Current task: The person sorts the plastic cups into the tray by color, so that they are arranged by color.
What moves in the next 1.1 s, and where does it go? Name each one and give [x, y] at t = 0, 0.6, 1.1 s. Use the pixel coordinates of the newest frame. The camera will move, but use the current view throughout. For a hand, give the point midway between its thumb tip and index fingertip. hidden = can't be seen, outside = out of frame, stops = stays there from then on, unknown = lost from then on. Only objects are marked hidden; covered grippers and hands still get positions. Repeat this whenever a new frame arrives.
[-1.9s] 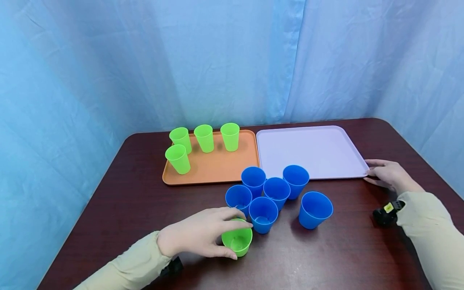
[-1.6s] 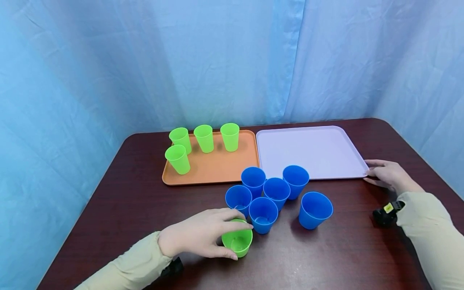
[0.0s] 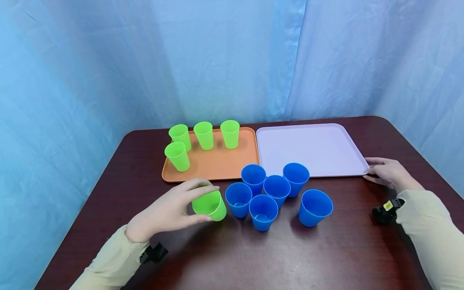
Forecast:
green plastic cup: [209, 204] [203, 186] [205, 168]
left hand: [219, 204] [212, 181] [214, 164]

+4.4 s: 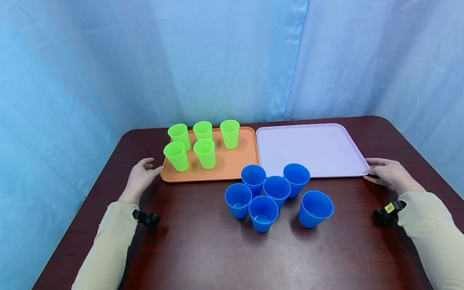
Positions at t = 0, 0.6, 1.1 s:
left hand: [163, 161] [170, 169] unknown

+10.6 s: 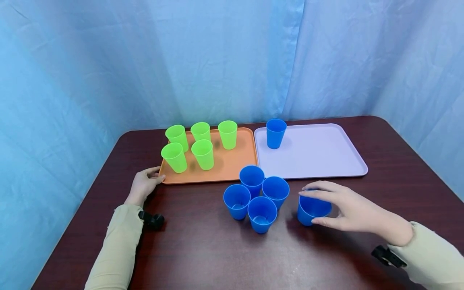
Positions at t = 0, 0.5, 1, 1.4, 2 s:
blue plastic cup: [313, 207] [307, 192] [305, 173] [306, 149] [306, 134]
right hand: [307, 207] [304, 192] [304, 170] [306, 149] [305, 134]

